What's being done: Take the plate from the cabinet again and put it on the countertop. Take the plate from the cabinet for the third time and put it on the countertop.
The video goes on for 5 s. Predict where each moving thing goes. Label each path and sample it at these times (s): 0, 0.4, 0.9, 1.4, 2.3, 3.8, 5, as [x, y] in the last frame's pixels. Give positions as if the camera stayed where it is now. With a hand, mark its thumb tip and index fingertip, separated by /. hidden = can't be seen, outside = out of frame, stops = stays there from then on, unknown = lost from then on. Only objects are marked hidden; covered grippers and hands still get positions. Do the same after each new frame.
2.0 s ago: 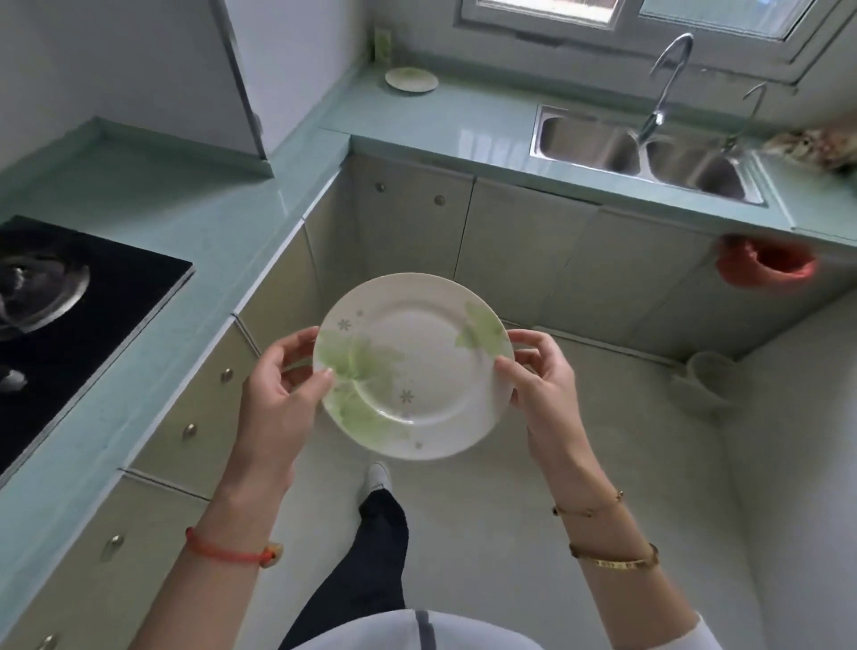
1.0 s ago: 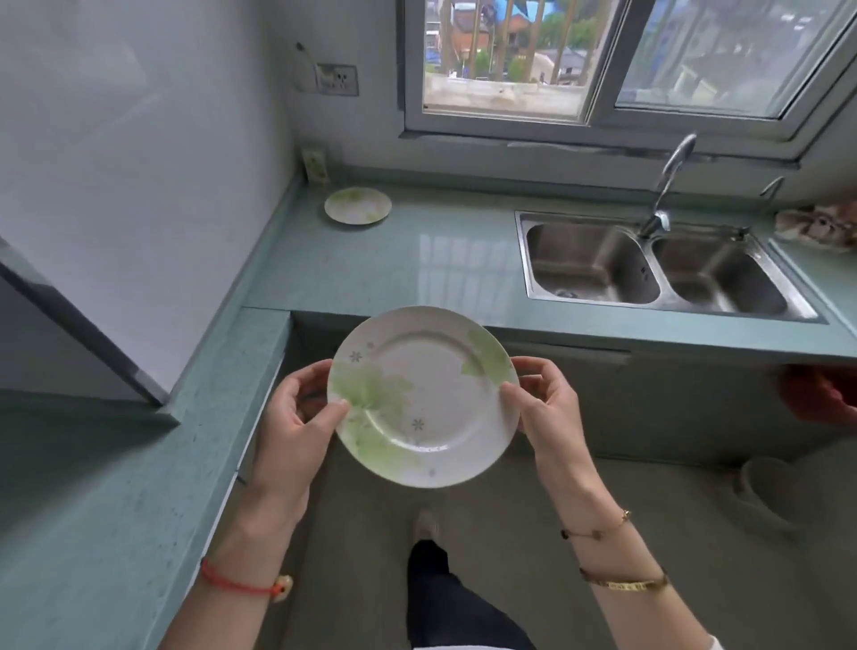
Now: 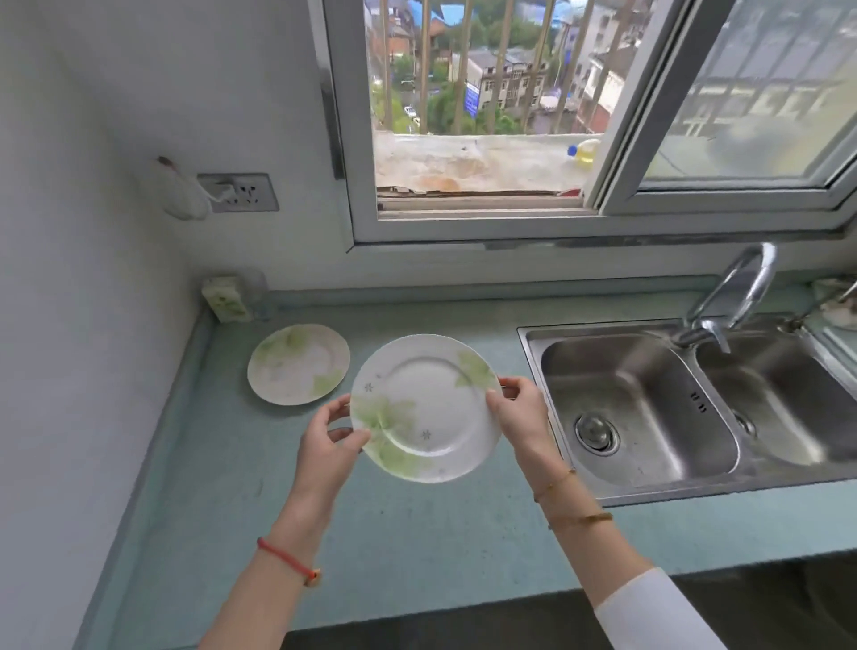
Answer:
white plate with green leaf pattern: [426, 409] [432, 352] [426, 346] [425, 344] [438, 347] hidden hidden
left hand: [367, 433]/[355, 397] [389, 374]/[380, 352] [398, 372]/[381, 353] [397, 371]/[379, 351] [337, 451]/[321, 417] unknown
right hand: [489, 391]/[493, 382] [479, 347]/[483, 341] [472, 351]/[470, 338] [468, 350]/[468, 338] [436, 400]/[429, 389] unknown

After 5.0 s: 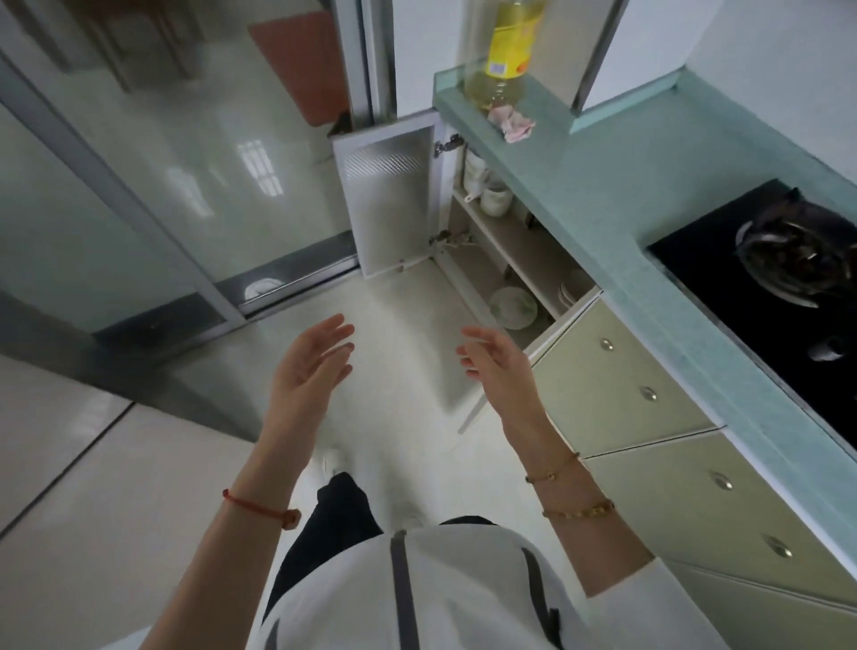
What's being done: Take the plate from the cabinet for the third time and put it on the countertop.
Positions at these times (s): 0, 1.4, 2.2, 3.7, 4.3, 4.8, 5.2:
white plate with green leaf pattern: [513, 307] [513, 307] [513, 307] [487, 301] [483, 260] [520, 230] [532, 317]
left hand: [342, 352]/[344, 320] [474, 201]/[486, 196] [492, 280]/[498, 279] [472, 285]/[477, 281] [466, 241]/[476, 233] [518, 199]/[537, 192] [557, 271]/[583, 267]
right hand: [469, 346]/[461, 333] [512, 241]/[511, 239] [515, 316]/[515, 313] [500, 324]/[505, 325] [494, 296]/[499, 296] [517, 284]/[524, 281] [504, 391]/[512, 394]

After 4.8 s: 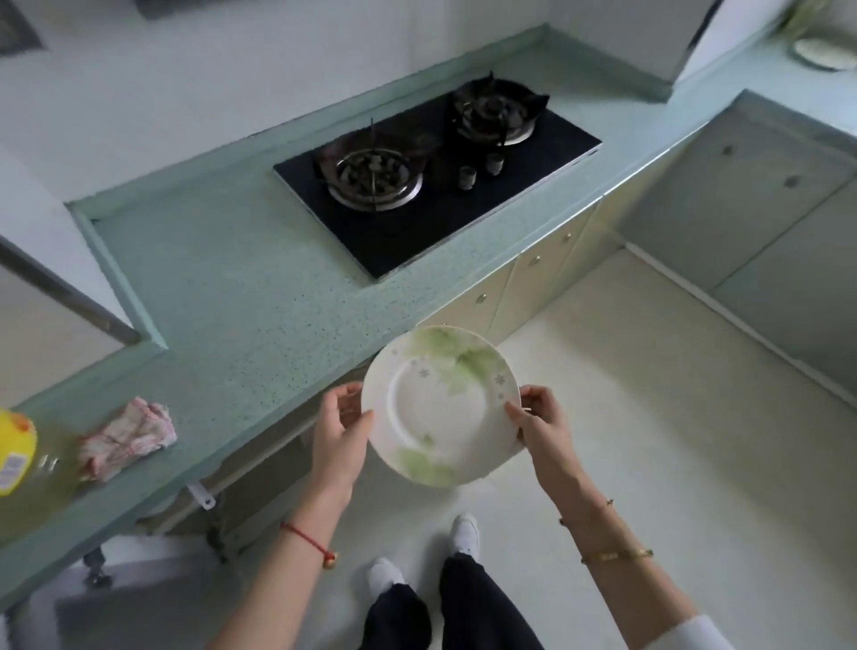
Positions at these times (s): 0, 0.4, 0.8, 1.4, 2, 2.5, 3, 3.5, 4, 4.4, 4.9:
white plate with green leaf pattern: [442, 406] [651, 381] outside outside outside outside [852, 47] [792, 68] [788, 70] stops
left hand: [372, 413]/[362, 388] [559, 357]/[558, 330] [771, 293]/[783, 266] outside outside outside [819, 40]/[813, 34] [762, 64]/[762, 57] [754, 66]/[758, 58] [767, 50]/[756, 49] [830, 34]/[824, 26]
right hand: [509, 408]/[514, 399] [729, 408]/[740, 399] outside outside outside outside outside [824, 82]/[826, 79] [822, 80]/[823, 77] [829, 74]/[826, 78] outside

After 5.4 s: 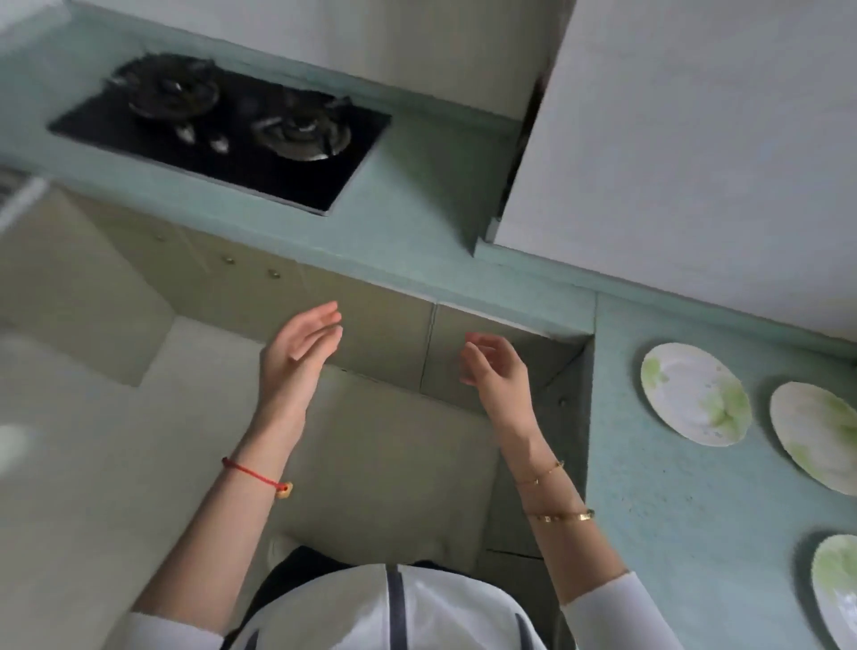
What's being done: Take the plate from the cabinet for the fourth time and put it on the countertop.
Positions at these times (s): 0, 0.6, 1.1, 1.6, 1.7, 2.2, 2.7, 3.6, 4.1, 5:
left hand: [338, 333]/[336, 308] outside outside outside outside outside outside [63, 245]/[66, 240] [125, 261]/[127, 255] [110, 265]/[118, 260]
right hand: [468, 349]/[465, 343] [10, 376]/[3, 367] outside outside outside outside outside [110, 260]/[115, 260] [163, 271]/[166, 274] [156, 276]/[162, 272]

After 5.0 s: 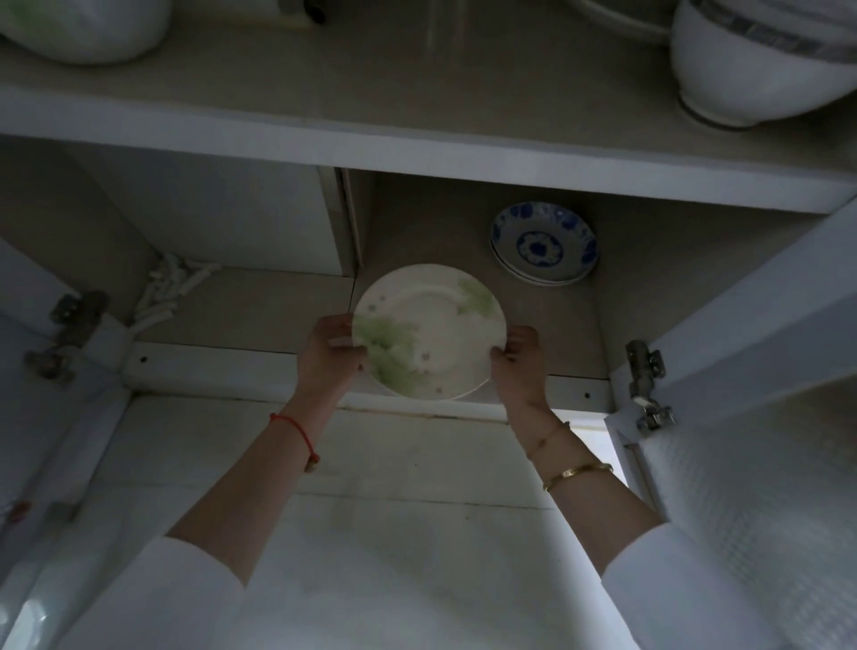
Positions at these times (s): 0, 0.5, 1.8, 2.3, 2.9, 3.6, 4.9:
white plate with green leaf pattern: [428, 331] [436, 374] hidden hidden hidden hidden hidden
left hand: [357, 359]/[368, 337] [312, 426]/[287, 365] unknown
right hand: [497, 356]/[501, 337] [573, 407]/[574, 362] unknown

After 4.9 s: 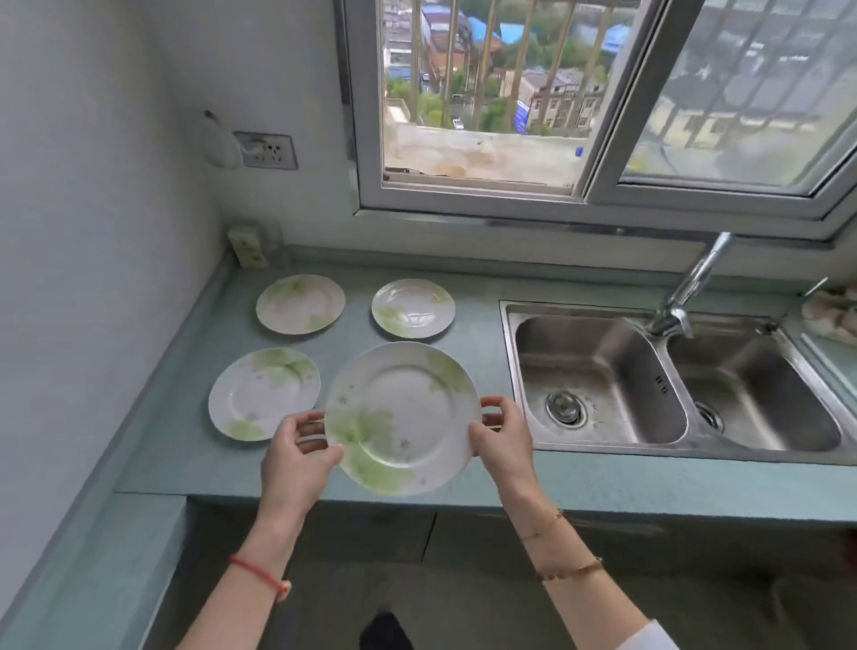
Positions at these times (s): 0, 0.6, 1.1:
white plate with green leaf pattern: [402, 418] [399, 393] [401, 399]
left hand: [341, 447]/[323, 415] [359, 415]/[344, 396] [362, 421]/[350, 403]
right hand: [474, 426]/[474, 405] [449, 402]/[450, 389] [452, 410]/[451, 396]

